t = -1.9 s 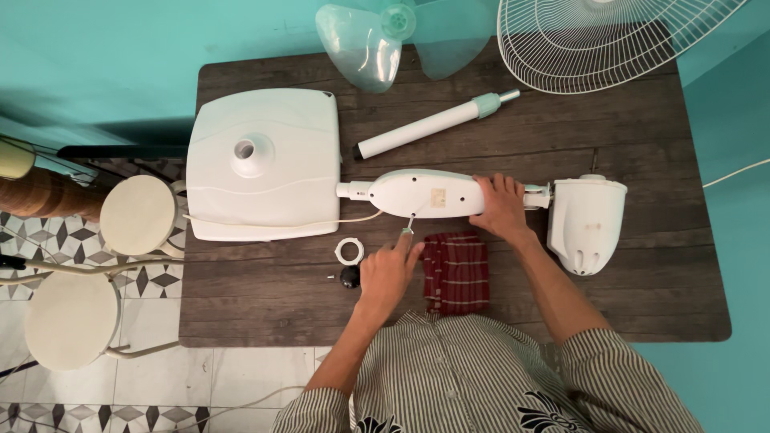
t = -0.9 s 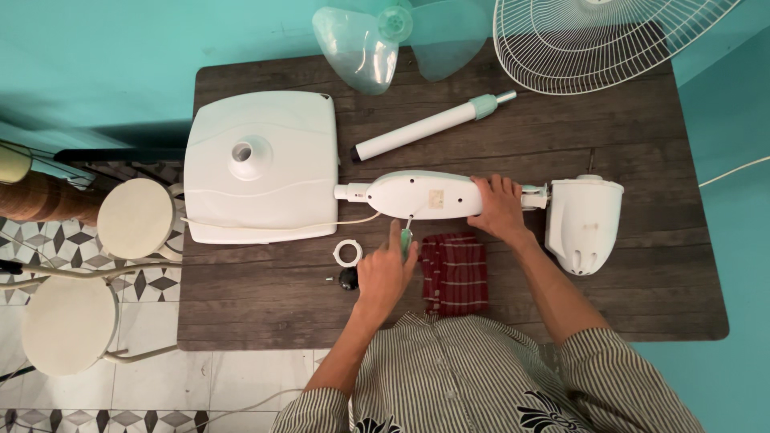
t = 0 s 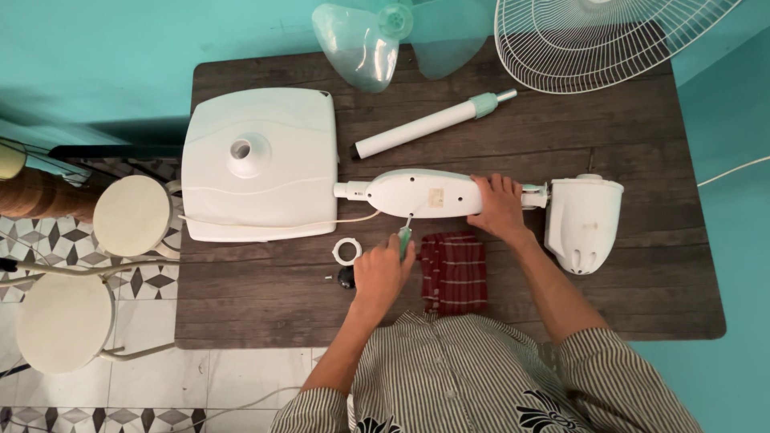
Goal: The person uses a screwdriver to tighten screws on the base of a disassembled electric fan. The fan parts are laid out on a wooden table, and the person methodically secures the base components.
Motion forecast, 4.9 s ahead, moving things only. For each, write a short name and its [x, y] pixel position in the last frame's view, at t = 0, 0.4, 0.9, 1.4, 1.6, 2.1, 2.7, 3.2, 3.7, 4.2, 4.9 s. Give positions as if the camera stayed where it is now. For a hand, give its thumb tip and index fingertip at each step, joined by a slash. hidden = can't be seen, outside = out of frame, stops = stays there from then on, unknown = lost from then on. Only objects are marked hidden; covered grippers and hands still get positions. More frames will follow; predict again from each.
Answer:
left hand: [412, 243]/[396, 248] [419, 245]/[402, 227] [411, 254]/[398, 249] [425, 256]/[405, 233] [407, 268]/[406, 234] [411, 245]/[397, 245] [404, 260]/[399, 237] [413, 247]/[397, 258] [414, 245]/[399, 257] [415, 250]/[399, 250] [413, 258]/[403, 233]

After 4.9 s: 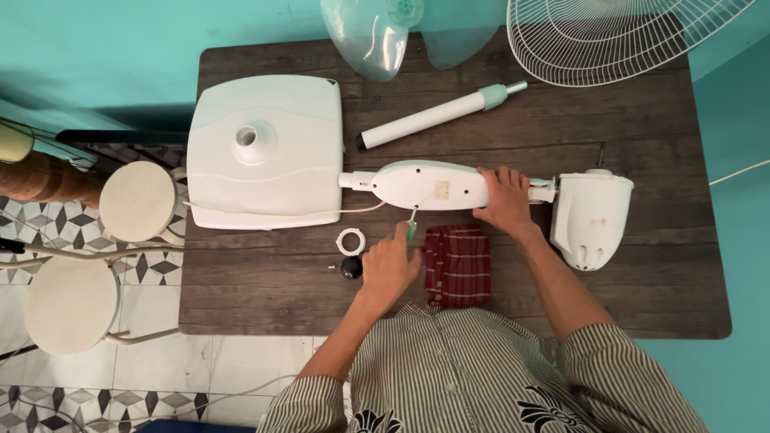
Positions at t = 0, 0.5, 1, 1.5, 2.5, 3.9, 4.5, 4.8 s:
left hand: [416, 252]/[406, 227] [417, 241]/[398, 234] [416, 236]/[403, 229] [410, 251]/[399, 233] [410, 249]/[401, 232] [413, 237]/[396, 242] [407, 253]/[403, 229] [416, 244]/[398, 239]

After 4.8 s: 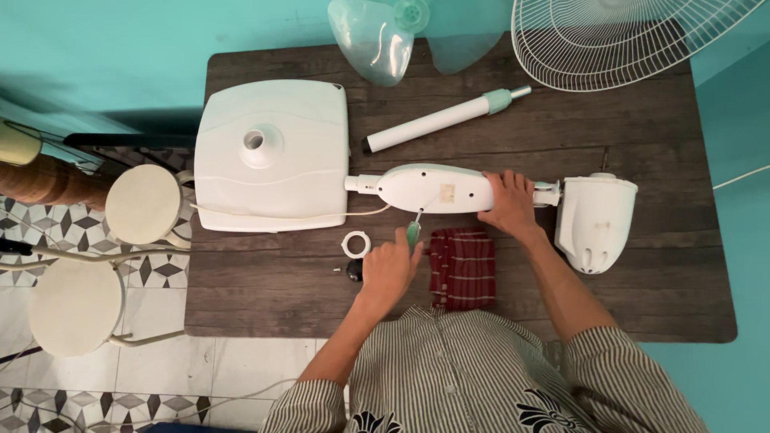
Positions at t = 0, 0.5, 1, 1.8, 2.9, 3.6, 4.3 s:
left hand: [420, 246]/[402, 241] [427, 241]/[412, 226] [422, 248]/[406, 242] [410, 255]/[410, 233] [417, 253]/[404, 248] [410, 255]/[407, 231] [416, 239]/[403, 245]

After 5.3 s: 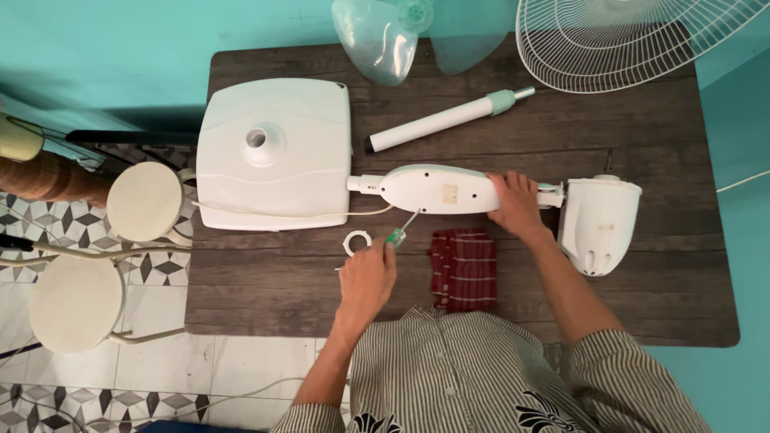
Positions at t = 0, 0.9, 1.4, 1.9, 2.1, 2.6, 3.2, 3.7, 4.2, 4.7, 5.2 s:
green-handled screwdriver: [398, 235] [378, 226] [374, 227] [378, 223] [380, 220] [387, 216] stops
white fan column with motor housing: [492, 192] [504, 195] stops
left hand: [390, 245]/[384, 253] [372, 245]/[365, 235] [370, 244]/[360, 234] [375, 239]/[365, 225] [379, 237]/[370, 221] [384, 228]/[379, 222] [395, 232]/[379, 216] [393, 224]/[379, 228] [391, 239]/[379, 226] [387, 225]/[376, 234] [388, 233]/[381, 222]
right hand: [492, 214]/[489, 175] [504, 216]/[498, 178] [508, 217]/[503, 177] [493, 227]/[506, 171] [470, 228]/[476, 166] [457, 228]/[458, 174] stops

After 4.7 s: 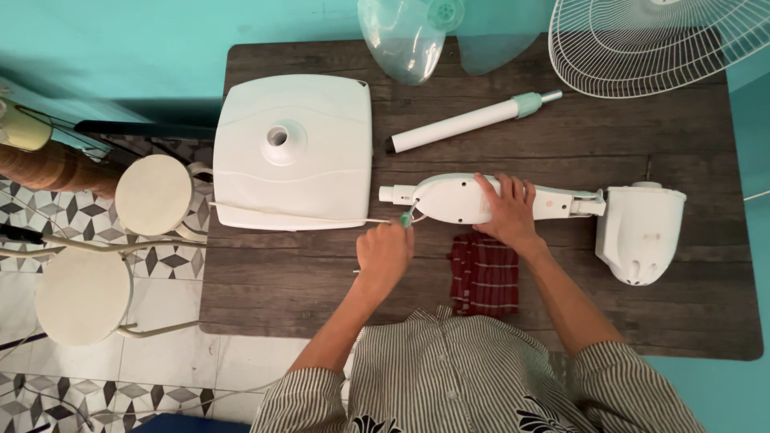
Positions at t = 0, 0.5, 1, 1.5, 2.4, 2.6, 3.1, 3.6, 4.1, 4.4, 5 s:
left hand: [409, 227]/[396, 236] [409, 235]/[402, 223] [416, 233]/[406, 223] [417, 230]/[401, 231] [411, 234]/[406, 218] [400, 238]/[400, 220] [415, 219]/[401, 231] [400, 235]/[402, 216] [415, 224]/[398, 227] stops

